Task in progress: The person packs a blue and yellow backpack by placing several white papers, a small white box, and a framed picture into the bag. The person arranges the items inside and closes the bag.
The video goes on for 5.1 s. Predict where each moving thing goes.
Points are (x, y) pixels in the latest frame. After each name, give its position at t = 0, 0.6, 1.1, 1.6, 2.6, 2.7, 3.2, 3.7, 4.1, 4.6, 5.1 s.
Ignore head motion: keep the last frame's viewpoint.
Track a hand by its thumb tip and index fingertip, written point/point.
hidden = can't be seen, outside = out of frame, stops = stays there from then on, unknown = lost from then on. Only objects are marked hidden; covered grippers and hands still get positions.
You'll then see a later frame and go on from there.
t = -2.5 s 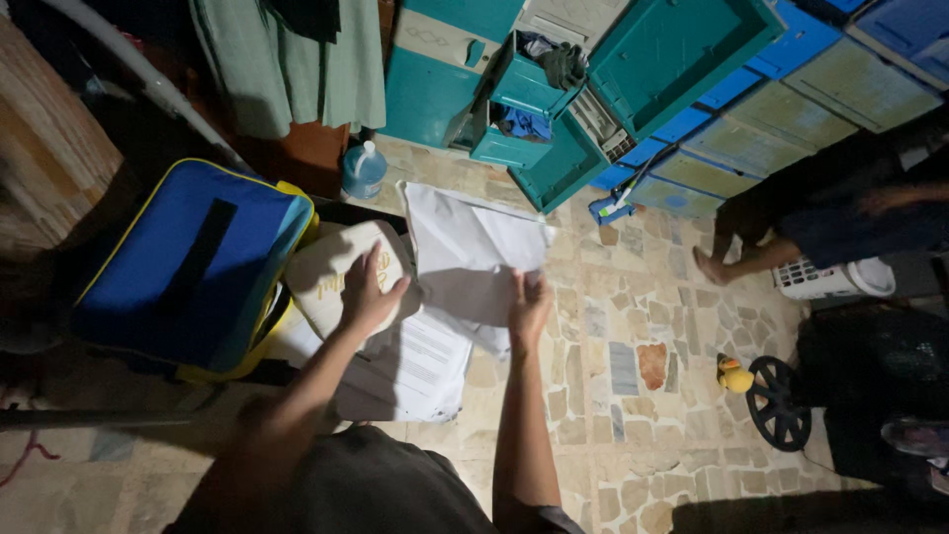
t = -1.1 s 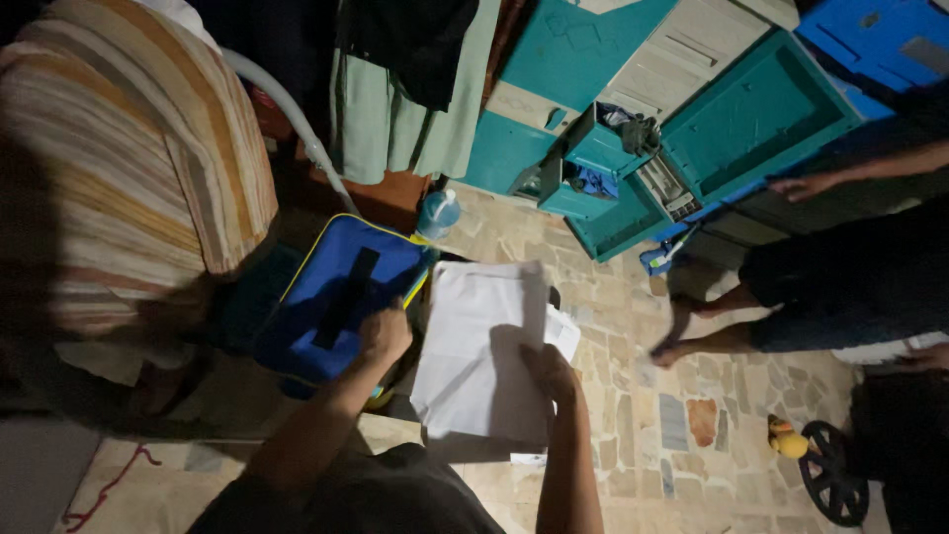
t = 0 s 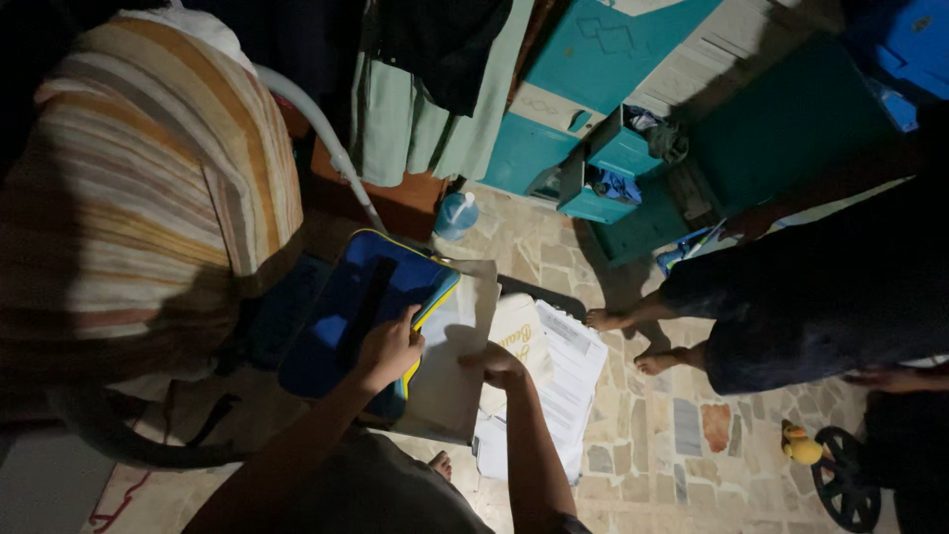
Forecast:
blue and yellow backpack: (366, 319) (367, 322) (365, 325) (363, 327) (358, 324) (356, 324) (358, 325) (371, 331) (383, 326) (371, 337) (336, 339)
cream box with gold lettering: (516, 338) (516, 338) (516, 338) (516, 338) (516, 338) (516, 338) (516, 338) (516, 338) (516, 338) (516, 338) (485, 327)
left hand: (418, 334)/(416, 306) (414, 336)/(406, 301) (420, 337)/(416, 304) (419, 339)/(415, 306) (411, 334)/(408, 303) (410, 333)/(407, 303) (415, 338)/(410, 306) (430, 345)/(428, 305) (446, 342)/(436, 305) (435, 360)/(425, 320) (465, 363)/(456, 319)
right hand: (463, 360)/(454, 340) (448, 339)/(437, 337) (438, 356)/(432, 343) (448, 339)/(434, 333) (438, 331)/(441, 342) (453, 325)/(457, 335) (433, 344)/(436, 339) (411, 332)/(405, 331) (408, 328)/(400, 328) (425, 327)/(416, 327) (505, 348)/(492, 337)

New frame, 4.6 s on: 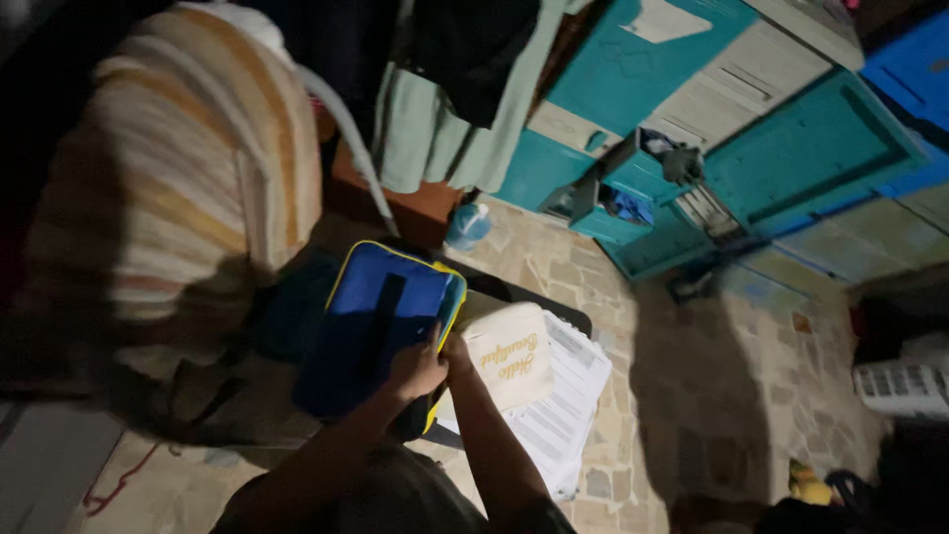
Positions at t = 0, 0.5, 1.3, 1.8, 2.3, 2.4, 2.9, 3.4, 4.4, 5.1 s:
blue and yellow backpack: (380, 334) (345, 334) stops
cream box with gold lettering: (507, 357) (491, 329) (507, 356) stops
bunch of printed white papers: (546, 406) (546, 406) (620, 391) (668, 410) (637, 401) (632, 400) (629, 409) (648, 407) (621, 383) (688, 376)
left hand: (443, 360)/(434, 319) (472, 364)/(465, 320) (565, 417)/(561, 412) (554, 376)/(547, 374) (528, 365)/(524, 369) (530, 363)/(527, 369) (549, 346)/(544, 347) (574, 361)/(564, 360) (545, 351)/(544, 340) (526, 342)/(514, 345)
right hand: (433, 327)/(424, 326) (513, 352)/(500, 340) (585, 379)/(593, 374) (593, 371)/(587, 362) (566, 373)/(565, 354) (572, 366)/(571, 351) (578, 368)/(573, 361) (598, 370)/(581, 367) (587, 366)/(611, 358) (582, 348)/(576, 344)

